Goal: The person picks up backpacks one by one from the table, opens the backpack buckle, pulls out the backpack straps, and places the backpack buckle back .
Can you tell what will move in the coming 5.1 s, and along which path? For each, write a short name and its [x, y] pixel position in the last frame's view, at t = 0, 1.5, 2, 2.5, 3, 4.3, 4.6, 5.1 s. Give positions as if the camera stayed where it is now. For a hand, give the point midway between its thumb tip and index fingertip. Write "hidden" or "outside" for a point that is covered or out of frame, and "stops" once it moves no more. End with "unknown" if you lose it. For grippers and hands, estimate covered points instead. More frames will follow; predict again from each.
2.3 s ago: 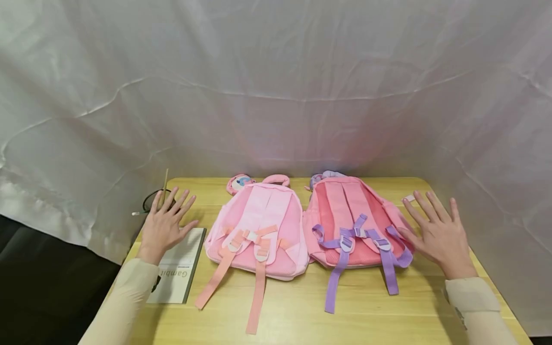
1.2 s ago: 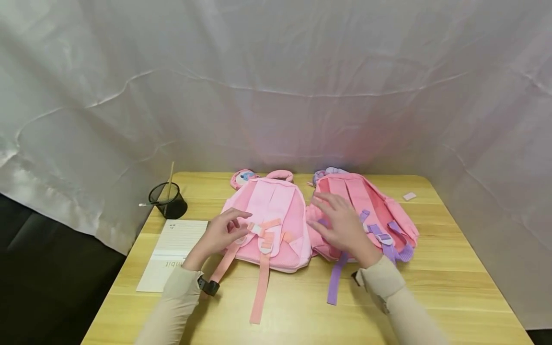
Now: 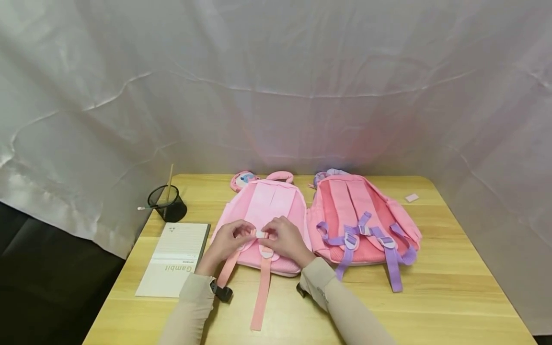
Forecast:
right hand: [262, 237] [264, 238] [265, 239] [266, 239] [267, 239] [271, 233] [274, 231] [258, 230]

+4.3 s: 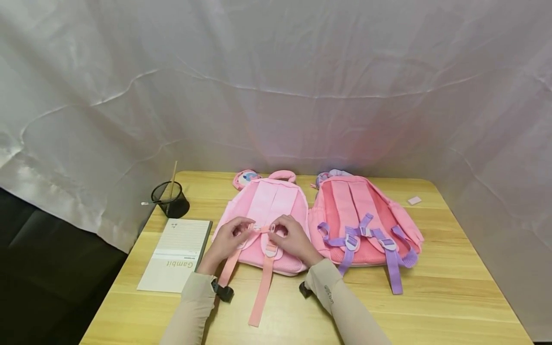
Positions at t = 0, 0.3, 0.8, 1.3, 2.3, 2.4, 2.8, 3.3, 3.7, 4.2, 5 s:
right hand: [272, 232] [275, 230] [259, 229] stops

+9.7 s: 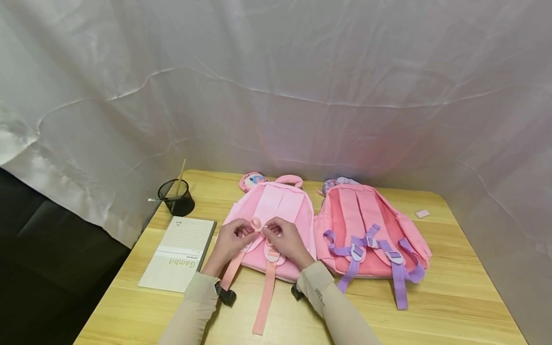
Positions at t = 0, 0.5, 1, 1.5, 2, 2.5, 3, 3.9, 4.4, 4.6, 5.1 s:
left hand: [257, 232] [258, 235] [259, 237] [260, 239] [261, 237] [262, 241] [265, 233] [262, 239] stops

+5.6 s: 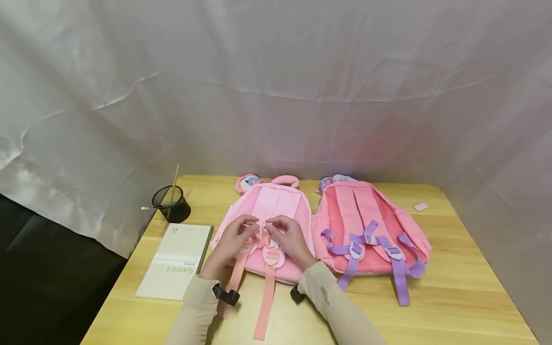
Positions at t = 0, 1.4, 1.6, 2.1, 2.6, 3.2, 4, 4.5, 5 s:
left hand: [261, 224] [261, 225] [260, 225] [261, 227] [259, 225] [262, 227] [263, 228] [264, 230] [267, 236]

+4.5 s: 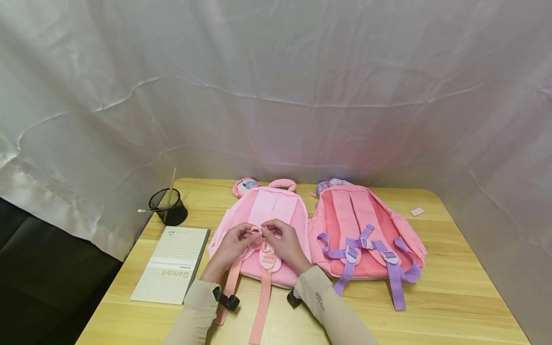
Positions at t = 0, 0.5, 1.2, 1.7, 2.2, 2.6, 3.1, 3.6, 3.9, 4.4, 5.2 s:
peach backpack chest strap with pale pink buckle: [258, 231] [260, 230] [264, 233] [266, 231] [266, 234] [266, 233] [268, 231] [275, 227] [277, 229] [279, 232] [279, 234]
left hand: [261, 233] [263, 239] [264, 245] [267, 237] [266, 236] [266, 236] [266, 236] [266, 238] stops
right hand: [263, 227] [265, 227] [269, 225] [273, 224] [271, 224] [272, 225] [275, 221] [284, 214] [289, 216] [294, 224] [293, 230]

